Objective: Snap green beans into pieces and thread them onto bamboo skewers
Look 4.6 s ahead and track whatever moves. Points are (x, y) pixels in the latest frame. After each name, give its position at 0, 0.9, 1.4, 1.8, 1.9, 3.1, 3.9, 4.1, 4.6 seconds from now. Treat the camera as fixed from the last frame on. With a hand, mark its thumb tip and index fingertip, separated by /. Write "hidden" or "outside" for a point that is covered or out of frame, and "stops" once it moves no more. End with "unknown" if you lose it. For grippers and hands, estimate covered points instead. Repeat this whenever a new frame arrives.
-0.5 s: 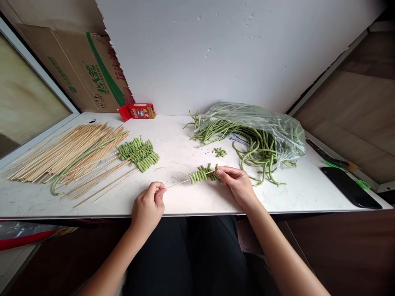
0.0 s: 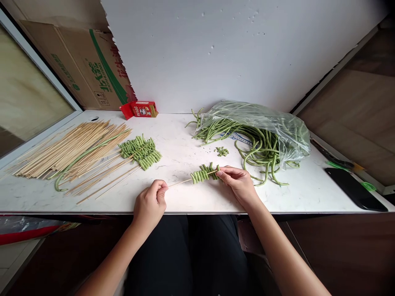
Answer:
bamboo skewer with green bean pieces: (197, 177) (196, 175) (196, 178) (194, 178) (196, 179) (191, 168) (191, 163) stops
short green bean piece: (218, 169) (218, 170) (218, 175) (217, 175) (218, 175) (211, 160) (209, 155) stops
left hand: (163, 187)/(165, 189) (163, 186)/(166, 187) (162, 187)/(166, 188) (160, 189)/(165, 189) (160, 190)/(165, 189) (158, 177)/(161, 179) (161, 172)/(163, 175) (161, 172)/(163, 175) (167, 171)/(166, 174)
right hand: (218, 173)/(217, 171) (220, 172)/(217, 171) (219, 178)/(216, 176) (218, 180)/(216, 177) (218, 179)/(216, 176) (211, 161)/(211, 163) (209, 156)/(209, 158) stops

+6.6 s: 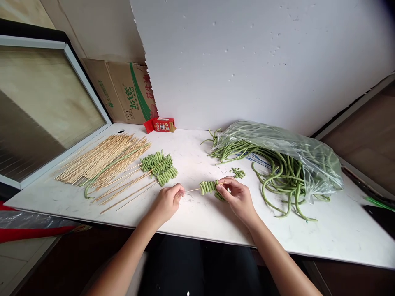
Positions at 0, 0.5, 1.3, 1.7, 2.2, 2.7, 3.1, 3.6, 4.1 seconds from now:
bamboo skewer with green bean pieces: (205, 187) (204, 186) (203, 182) (205, 182) (202, 180) (202, 189) (206, 198) stops
short green bean piece: hidden hidden (243, 197) (242, 195) (241, 188) (244, 195) (233, 197) (229, 199) (228, 200)
left hand: (183, 190)/(183, 197) (182, 188)/(182, 196) (182, 187)/(180, 195) (181, 188)/(182, 194) (180, 189)/(183, 192) (178, 198)/(181, 199) (179, 203)/(181, 206) stops
right hand: (218, 186)/(216, 184) (216, 183)/(216, 183) (245, 196)/(242, 193) (243, 199)/(242, 196) (242, 190)/(240, 182) (243, 198)/(242, 193) (234, 205)/(229, 193) (231, 206)/(225, 198) (231, 206)/(225, 197)

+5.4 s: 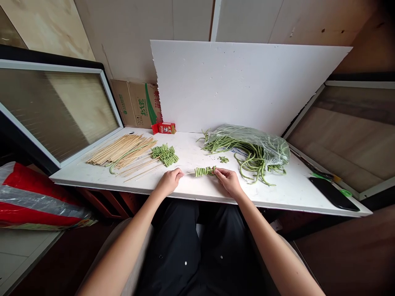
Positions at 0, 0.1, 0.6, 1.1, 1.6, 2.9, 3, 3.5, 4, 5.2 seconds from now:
short green bean piece: hidden hidden hidden hidden hidden hidden hidden (227, 173) (226, 173) (222, 157)
right hand: (215, 170)/(212, 172) (214, 170)/(212, 172) (216, 169)/(213, 170) (218, 164)/(216, 168) (217, 165)/(216, 170) (213, 169)/(213, 172) (213, 169)/(213, 172) (232, 168)/(232, 169) (227, 174)/(228, 177) (222, 158)/(221, 158)

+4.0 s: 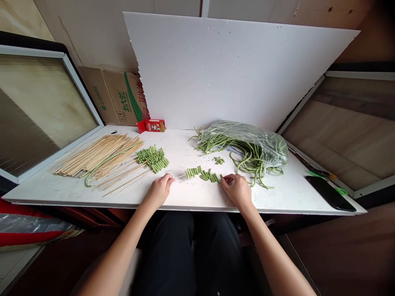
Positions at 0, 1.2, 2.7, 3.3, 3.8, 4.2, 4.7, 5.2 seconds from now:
bamboo skewer with green bean pieces: (191, 173) (195, 172) (198, 176) (197, 177) stops
short green bean piece: (222, 178) (218, 161) (215, 169) (214, 171) stops
right hand: (224, 179)/(225, 182) (218, 163)/(216, 161) (216, 172)/(214, 171) (215, 174)/(213, 175) stops

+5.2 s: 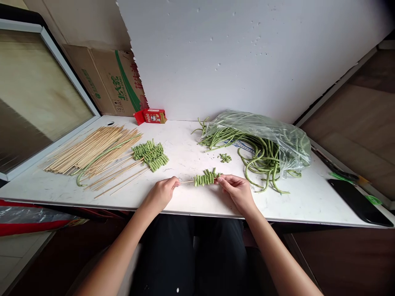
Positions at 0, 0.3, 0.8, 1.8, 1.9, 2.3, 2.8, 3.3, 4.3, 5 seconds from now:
bamboo skewer with green bean pieces: (199, 180) (199, 181) (198, 181) (197, 182) (198, 183) (198, 183) (196, 177) stops
short green bean piece: hidden hidden hidden hidden hidden hidden hidden (225, 179) (221, 178) (225, 170)
right hand: (219, 179)/(217, 179) (219, 179)/(217, 179) (218, 181)/(217, 181) (217, 183)/(216, 183) (217, 183)/(216, 183) (215, 184)/(215, 184) (228, 175)/(226, 175) (219, 183)/(222, 175) (219, 178)/(222, 177) (227, 172)/(224, 172)

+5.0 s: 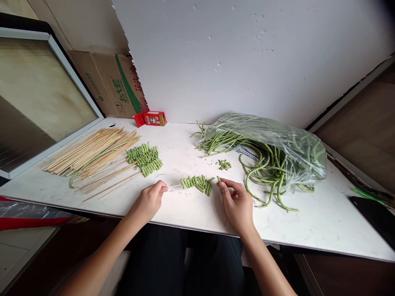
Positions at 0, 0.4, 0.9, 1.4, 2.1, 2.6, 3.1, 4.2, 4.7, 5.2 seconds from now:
bamboo skewer with green bean pieces: (187, 183) (187, 183) (191, 186) (191, 185) (190, 186) (191, 186) (190, 188) stops
short green bean piece: (219, 179) (219, 178) (214, 181) (212, 182) (212, 181) (212, 181) (211, 184) (209, 187) stops
right hand: (222, 183)/(219, 181) (221, 183)/(219, 181) (216, 184)/(213, 183) (215, 184)/(211, 184) (213, 185)/(213, 183) (213, 185)/(213, 183) (210, 188)/(212, 187) (210, 189)/(209, 189) stops

